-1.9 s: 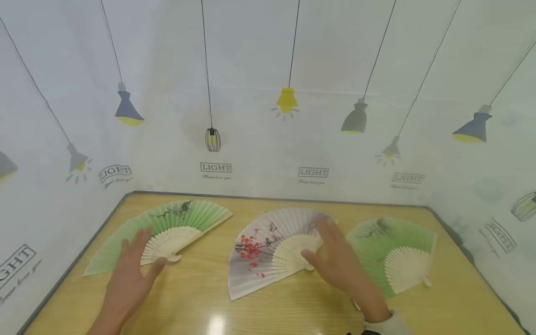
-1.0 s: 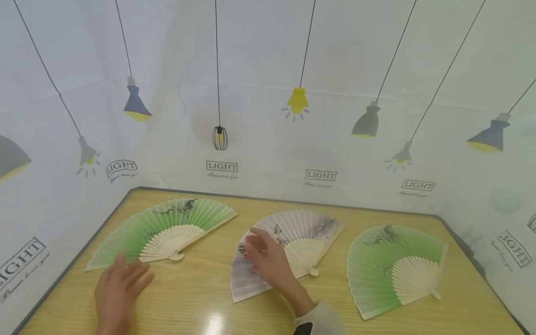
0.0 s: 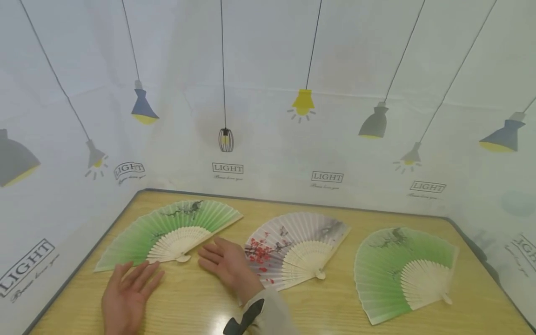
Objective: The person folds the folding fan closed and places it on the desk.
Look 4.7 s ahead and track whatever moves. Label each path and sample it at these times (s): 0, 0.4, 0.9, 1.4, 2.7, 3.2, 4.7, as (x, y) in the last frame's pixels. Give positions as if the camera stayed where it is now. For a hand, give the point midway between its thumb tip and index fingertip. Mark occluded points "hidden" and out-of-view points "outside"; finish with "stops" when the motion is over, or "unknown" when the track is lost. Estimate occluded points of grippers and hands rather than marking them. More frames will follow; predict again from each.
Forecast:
green folding fan: (173, 230) (174, 231) (177, 230) (184, 223) (241, 215) (242, 215) (252, 216)
left hand: (134, 260) (137, 259) (139, 259) (150, 249) (214, 233) (214, 232) (224, 230)
right hand: (218, 235) (213, 233) (212, 228) (222, 226) (283, 231) (283, 229) (288, 228)

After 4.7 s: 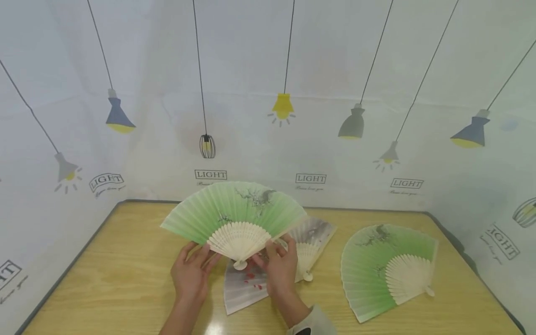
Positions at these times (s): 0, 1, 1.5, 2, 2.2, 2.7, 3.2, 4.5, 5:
green folding fan: (236, 221) (235, 226) (234, 227) (234, 228) (234, 228) (234, 229) (234, 231) (234, 235) (233, 236)
right hand: (274, 232) (268, 232) (265, 233) (265, 233) (265, 233) (263, 232) (260, 233) (255, 234) (254, 233)

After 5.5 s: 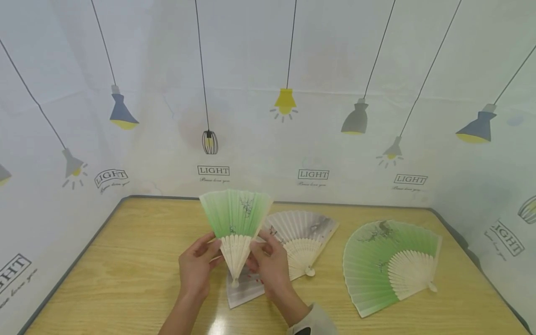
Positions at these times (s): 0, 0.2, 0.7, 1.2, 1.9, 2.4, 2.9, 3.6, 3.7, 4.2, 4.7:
left hand: (221, 233) (221, 234) (224, 235) (226, 235) (228, 236) (228, 236) (230, 237) stops
right hand: (253, 232) (253, 231) (252, 233) (250, 234) (248, 235) (247, 235) (246, 236) (243, 238) stops

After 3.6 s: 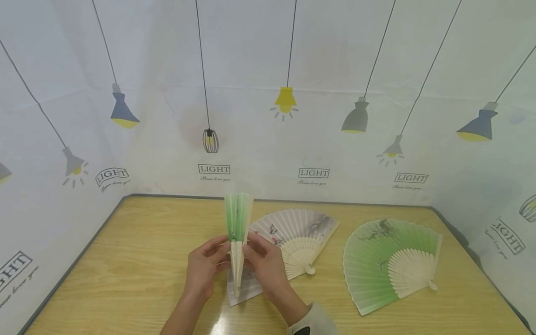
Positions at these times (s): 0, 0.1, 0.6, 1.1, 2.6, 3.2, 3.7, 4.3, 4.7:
green folding fan: (237, 240) (237, 240) (237, 240) (237, 242) (226, 245) (178, 252) (172, 253) (174, 255) (167, 255)
left hand: (232, 236) (232, 235) (232, 235) (233, 236) (225, 236) (178, 240) (172, 245) (173, 248) (167, 250)
right hand: (243, 236) (243, 236) (244, 235) (241, 238) (235, 235) (191, 251) (185, 255) (188, 252) (184, 250)

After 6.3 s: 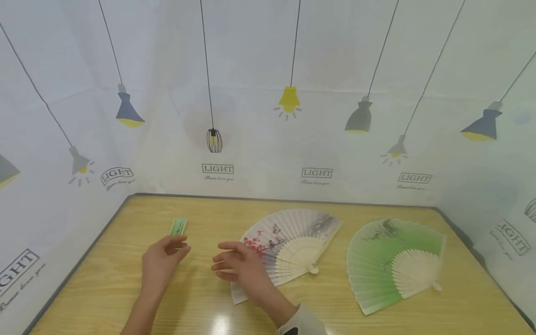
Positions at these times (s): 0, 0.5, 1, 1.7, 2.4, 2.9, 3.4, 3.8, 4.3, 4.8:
grey folding fan with red blossoms: (282, 247) (282, 247) (282, 247) (282, 247) (281, 243) (282, 238) (283, 234) (280, 230) (267, 220) (264, 220)
left hand: (192, 238) (220, 237) (253, 252) (275, 269) (288, 283) (286, 273) (269, 257) (259, 254) (243, 243) (238, 242)
right hand: (222, 245) (273, 240) (323, 238) (323, 243) (314, 244) (313, 245) (308, 245) (306, 245) (293, 243) (291, 244)

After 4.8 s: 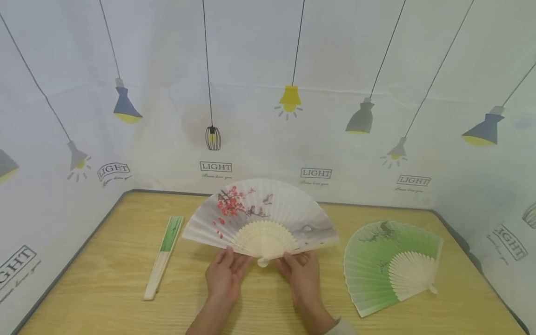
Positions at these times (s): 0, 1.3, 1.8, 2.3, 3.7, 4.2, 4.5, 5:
grey folding fan with red blossoms: (262, 221) (265, 227) (264, 228) (264, 230) (262, 235) (262, 236) stops
left hand: (236, 241) (243, 241) stops
right hand: (289, 245) (287, 246) (285, 246) (283, 246) (279, 247) (278, 247) stops

